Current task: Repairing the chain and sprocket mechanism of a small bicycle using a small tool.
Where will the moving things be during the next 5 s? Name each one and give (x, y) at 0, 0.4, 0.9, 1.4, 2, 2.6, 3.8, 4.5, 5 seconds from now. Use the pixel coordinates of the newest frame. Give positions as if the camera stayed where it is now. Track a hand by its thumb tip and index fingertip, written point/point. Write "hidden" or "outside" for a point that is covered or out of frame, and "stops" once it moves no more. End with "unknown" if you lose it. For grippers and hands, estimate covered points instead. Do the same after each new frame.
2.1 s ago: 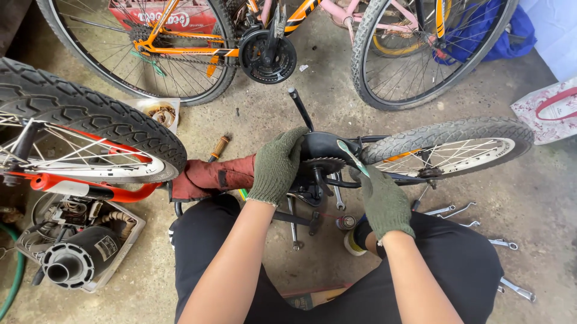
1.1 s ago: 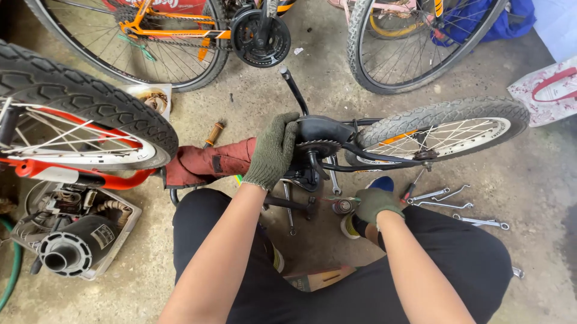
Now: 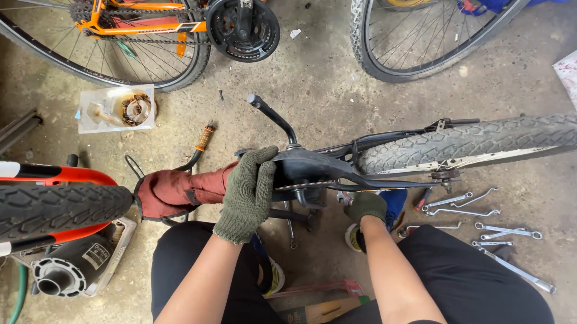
green and white toothbrush: hidden hidden hidden (359, 190) (335, 201) (346, 185) (338, 190) (330, 192) (304, 227)
small red and black bicycle: (302, 178) (301, 177) (305, 177) (303, 170) (300, 167) (303, 169) (306, 171) (307, 167) (307, 165)
small round tin can: hidden hidden (359, 194) (358, 206) stops
left hand: (273, 168)/(275, 150) (267, 165)/(270, 150) (271, 163)/(275, 149) (271, 149)/(275, 134) (270, 147)/(275, 134) (274, 147)/(280, 137) stops
right hand: (340, 204)/(351, 197) (345, 192)/(363, 202) (354, 193)/(368, 195) (372, 208)/(377, 198) (357, 230)/(359, 208) (359, 230)/(353, 209) (340, 214)/(339, 190) (337, 219)/(341, 199) (313, 256)/(312, 235)

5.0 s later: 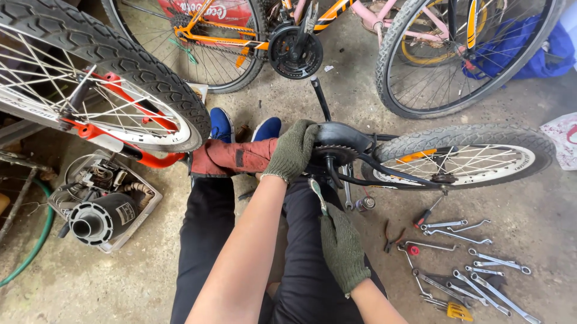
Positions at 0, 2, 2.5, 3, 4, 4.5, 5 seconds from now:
green and white toothbrush: (320, 198) hidden hidden (405, 220) (342, 182) (344, 168) (343, 166)

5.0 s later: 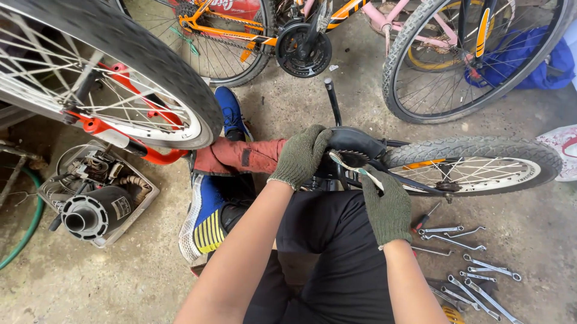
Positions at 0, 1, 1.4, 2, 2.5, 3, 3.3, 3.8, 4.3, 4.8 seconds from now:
right hand: (361, 175)/(367, 171) (366, 180)/(376, 177) (364, 180)/(377, 179) (364, 183)/(374, 177) (370, 178)/(375, 176) (363, 179)/(373, 176) (366, 179)/(374, 177) (361, 183)/(373, 182) (364, 178)/(376, 176) (359, 175)/(373, 174)

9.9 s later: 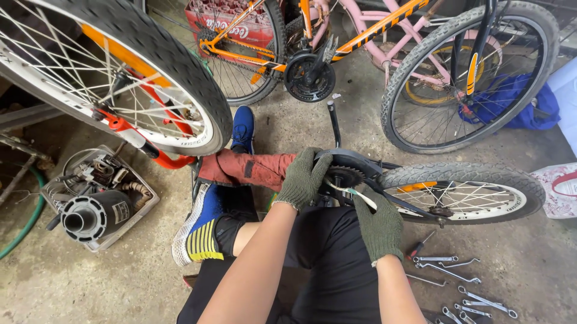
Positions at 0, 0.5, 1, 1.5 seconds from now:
green and white toothbrush: (351, 191) (363, 195) (371, 198) (374, 206)
right hand: (351, 195)/(364, 191) (371, 208)/(380, 203) (382, 213)/(388, 206) (387, 215)/(396, 209)

